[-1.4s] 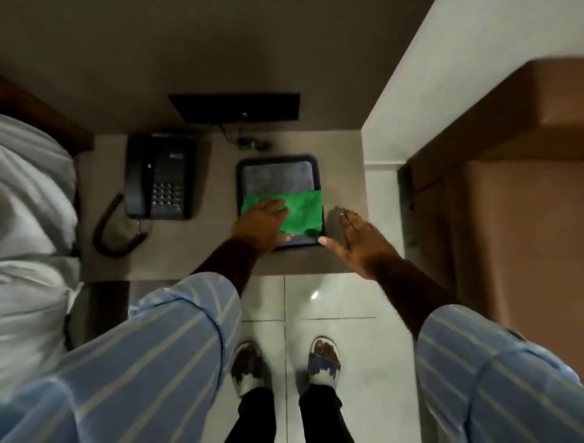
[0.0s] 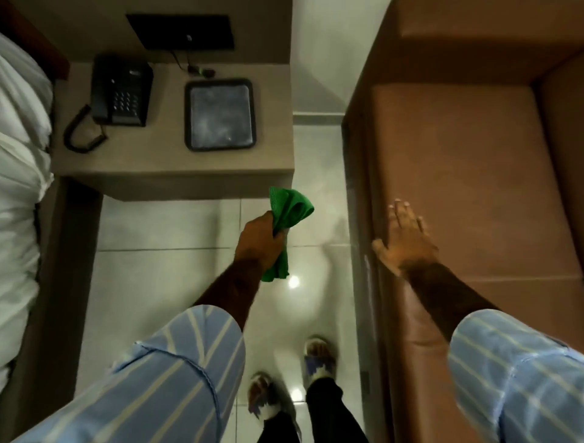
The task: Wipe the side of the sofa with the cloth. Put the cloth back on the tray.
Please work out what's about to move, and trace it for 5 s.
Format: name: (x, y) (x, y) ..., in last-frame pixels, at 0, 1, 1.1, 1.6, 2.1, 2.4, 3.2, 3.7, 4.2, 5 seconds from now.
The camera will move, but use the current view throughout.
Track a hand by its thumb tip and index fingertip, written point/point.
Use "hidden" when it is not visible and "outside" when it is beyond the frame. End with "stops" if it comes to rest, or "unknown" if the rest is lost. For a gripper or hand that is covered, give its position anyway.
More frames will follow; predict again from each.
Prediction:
green cloth: (283, 224) (360, 252) (361, 272) (366, 295) (365, 322) (361, 298) (359, 314) (360, 284) (319, 235) (207, 92)
left hand: (284, 227)/(276, 227) (364, 263)/(360, 260) (364, 283)/(364, 283) (370, 309)/(370, 307) (367, 338)/(369, 338) (366, 313)/(365, 308) (364, 326)/(364, 324) (365, 299)/(364, 295) (312, 254)/(309, 250) (189, 103)/(195, 87)
right hand: (374, 239)/(394, 205) (396, 256)/(422, 233) (396, 257)/(422, 234) (396, 257)/(423, 235) (397, 258)/(423, 235) (396, 257)/(423, 235) (397, 258)/(423, 236) (395, 258)/(421, 235) (374, 245)/(392, 212) (251, 115)/(260, 95)

